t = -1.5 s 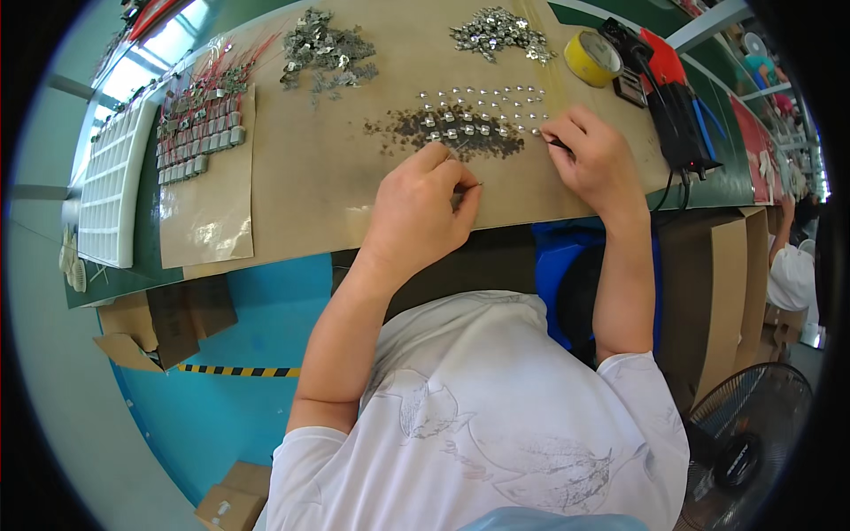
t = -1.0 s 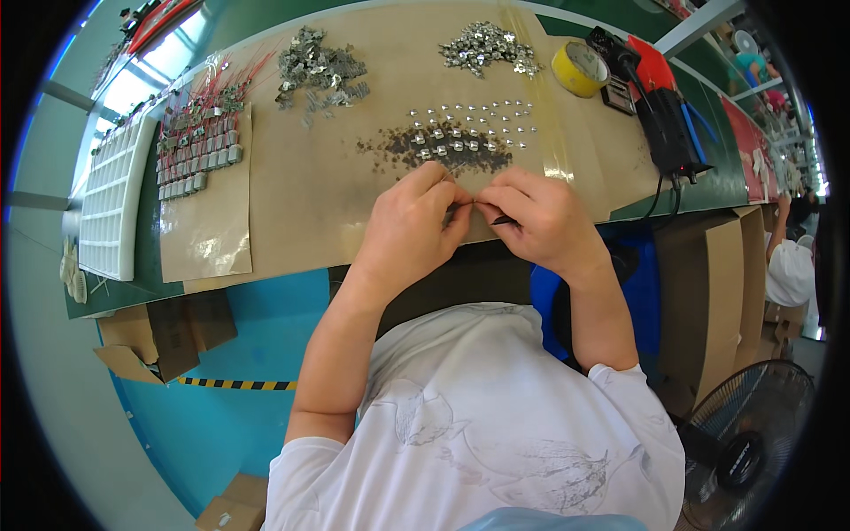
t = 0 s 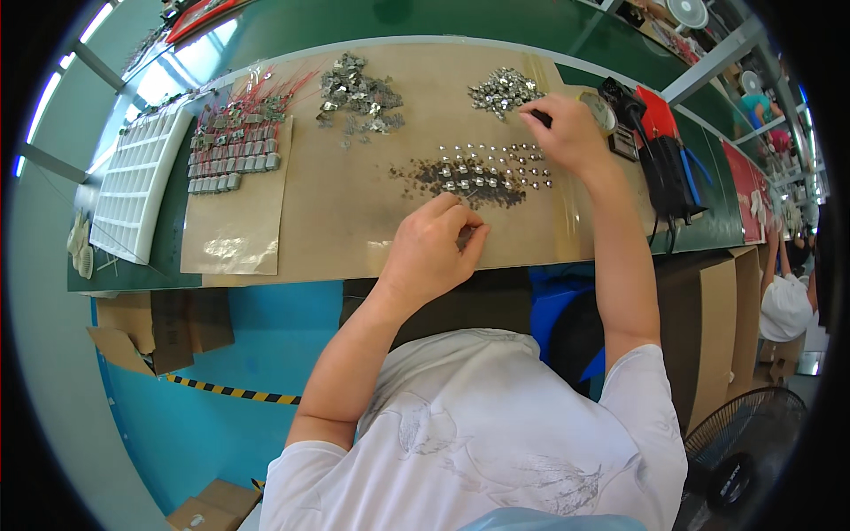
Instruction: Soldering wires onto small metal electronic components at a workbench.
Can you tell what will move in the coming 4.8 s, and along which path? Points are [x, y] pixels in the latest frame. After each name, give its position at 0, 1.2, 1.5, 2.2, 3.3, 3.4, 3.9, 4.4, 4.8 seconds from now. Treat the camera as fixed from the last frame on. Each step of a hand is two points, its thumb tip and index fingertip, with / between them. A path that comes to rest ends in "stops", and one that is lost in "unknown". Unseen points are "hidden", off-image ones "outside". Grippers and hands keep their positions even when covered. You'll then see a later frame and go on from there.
black tweezers: [541, 117] [678, 91] [567, 79] [521, 90] [535, 213] [536, 214] [514, 222] [502, 230] [500, 229]
left hand: [481, 229]/[473, 227] [485, 232]/[473, 232] [483, 227]/[473, 229] [420, 177]/[435, 199] [474, 219]/[472, 211] [477, 222]/[476, 213] [478, 232]/[478, 222] stops
right hand: [526, 116]/[528, 110] [666, 88]/[673, 93] [550, 88]/[558, 86] [504, 117]/[509, 112] [513, 220]/[505, 197] [516, 215]/[509, 194] [516, 228]/[507, 211] [511, 233]/[504, 221] [512, 234]/[502, 221]

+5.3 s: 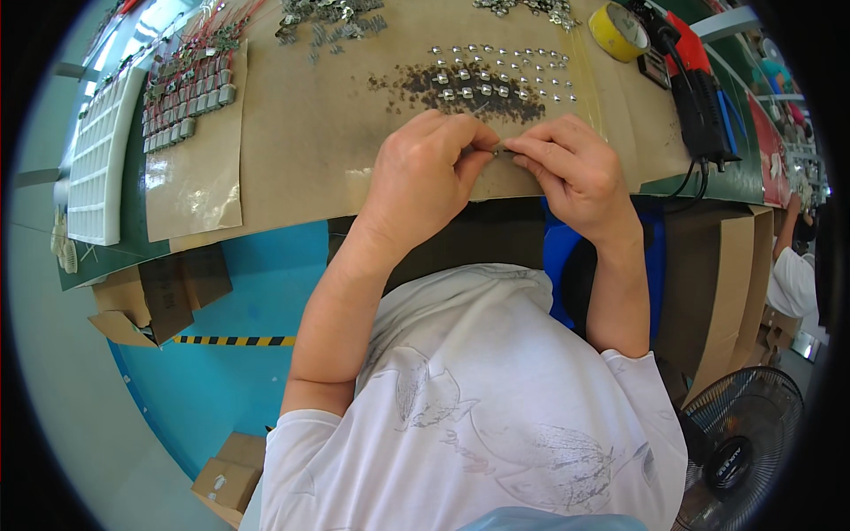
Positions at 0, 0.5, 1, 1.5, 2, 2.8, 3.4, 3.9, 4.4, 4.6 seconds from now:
black tweezers: [514, 153] [515, 152] [531, 150] [538, 147] [547, 152] [485, 136] [561, 144] [533, 159] stops
thin metal rod: [479, 109] [479, 110] [479, 112] [469, 118] [472, 119] [392, 94] hidden hidden hidden hidden
small silver metal plate: [498, 150] [498, 150] [499, 149] [503, 151] [454, 111] stops
right hand: [526, 158]/[517, 142] [528, 158]/[517, 142] [536, 163]/[515, 143] [527, 161]/[512, 143] [536, 154]/[536, 134] [473, 125]/[469, 113] [539, 142]/[529, 121] [522, 158]/[525, 144] stops

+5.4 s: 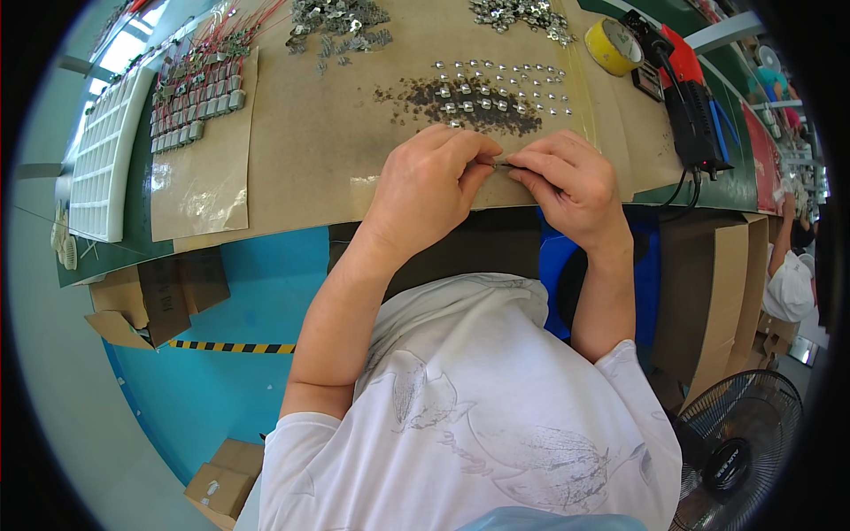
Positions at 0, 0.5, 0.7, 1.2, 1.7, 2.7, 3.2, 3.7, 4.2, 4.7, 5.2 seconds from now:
black tweezers: [519, 169] [530, 166] [540, 167] [537, 164] [534, 163] [527, 164] [511, 139] [518, 136] [530, 169] stops
small silver metal plate: [499, 163] [499, 163] [500, 166] [500, 163] [502, 161] [492, 155] [475, 134] [471, 126] stops
left hand: [483, 166]/[489, 151] [486, 168]/[487, 155] [485, 171]/[488, 159] [483, 166]/[486, 159] [484, 166]/[487, 158] [457, 133]/[449, 125] [446, 126]/[438, 116] [456, 132]/[446, 117] [483, 168]/[497, 132] [482, 171]/[499, 136] [482, 171]/[497, 139]
right hand: [519, 172]/[520, 158] [524, 177]/[511, 159] [525, 177]/[510, 157] [523, 175]/[511, 159] [522, 175]/[516, 159] [509, 161]/[499, 147] [486, 141]/[491, 131] [491, 137]/[497, 122] [522, 164]/[516, 152] [523, 171]/[518, 158] [522, 173]/[517, 160]

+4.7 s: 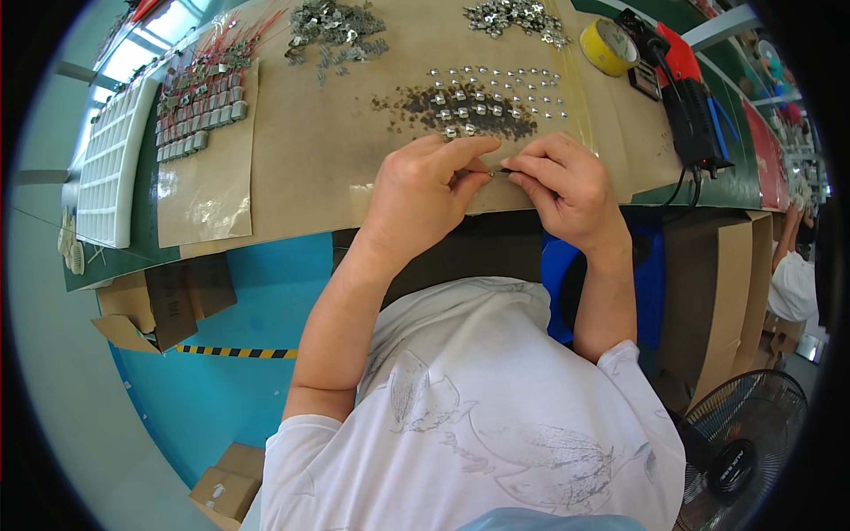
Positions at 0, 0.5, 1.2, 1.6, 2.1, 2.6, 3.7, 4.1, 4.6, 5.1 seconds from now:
black tweezers: [523, 177] [523, 177] [527, 173] [534, 172] [531, 169] [526, 167] [512, 132] [537, 153] [526, 167] [524, 169]
small silver metal plate: [494, 173] [494, 173] [494, 172] [497, 175] [496, 172] [493, 163] [481, 131] stops
left hand: [480, 176]/[494, 142] [480, 176]/[493, 144] [481, 176]/[493, 146] [479, 176]/[481, 166] [480, 174]/[480, 170] [478, 174]/[475, 168] [465, 155]/[467, 148] [471, 165]/[474, 159] [477, 170]/[477, 159] unknown
right hand: [520, 175]/[514, 162] [518, 178]/[513, 165] [520, 180]/[514, 168] [521, 187]/[508, 171] [515, 182]/[504, 167] [528, 177]/[527, 162] [491, 133]/[494, 121] [514, 154]/[514, 133] [515, 174]/[506, 157] [515, 174]/[504, 158]

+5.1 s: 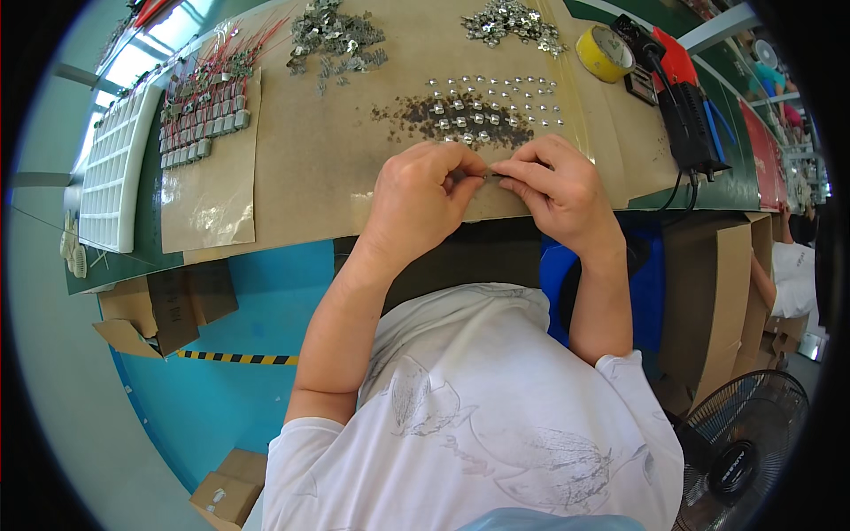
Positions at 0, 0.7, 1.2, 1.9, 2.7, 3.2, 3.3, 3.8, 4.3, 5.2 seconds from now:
black tweezers: [521, 177] [520, 176] [520, 175] [531, 171] [524, 177] [510, 171] [519, 163] [526, 141] [538, 158] [519, 179]
small silver metal plate: [487, 174] [488, 176] [487, 174] [487, 174] [485, 169] [481, 167] [491, 157] [501, 135] stops
right hand: [513, 182]/[501, 166] [511, 182]/[500, 167] [512, 184]/[500, 168] [512, 187]/[496, 169] [511, 178]/[508, 159] [495, 174]/[498, 158] [500, 166]/[505, 153] [506, 139]/[515, 132] [515, 155]/[523, 144] [512, 181]/[505, 167]

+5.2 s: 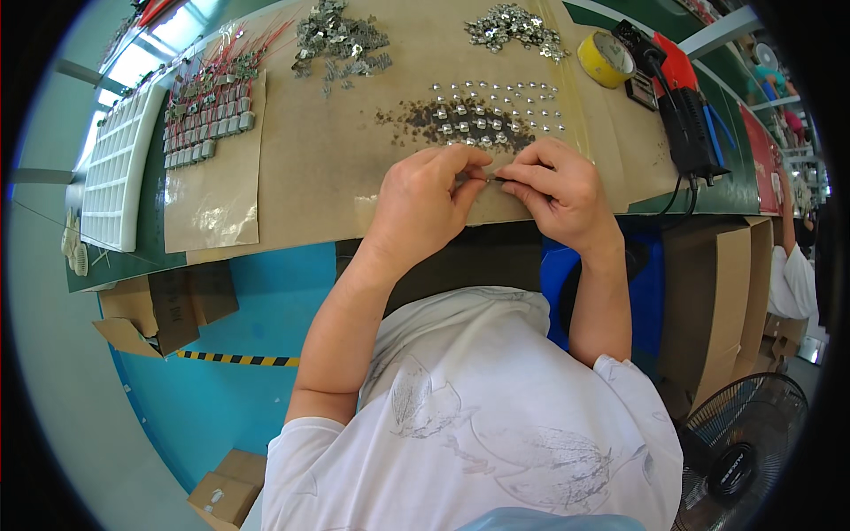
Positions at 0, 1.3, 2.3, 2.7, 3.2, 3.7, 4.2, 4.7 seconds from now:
black tweezers: [521, 183] [530, 195] [543, 145] [532, 188] [522, 200] [565, 145] [557, 49] [543, 44]
small silver metal plate: [490, 178] hidden hidden [485, 166] [488, 171] [536, 137] hidden hidden
right hand: [514, 185]/[506, 171] [515, 190]/[514, 168] [529, 149]/[529, 132] [511, 183]/[496, 154] [508, 187]/[503, 168] [543, 147]/[545, 130] [540, 52]/[548, 46] [529, 53]/[536, 51]

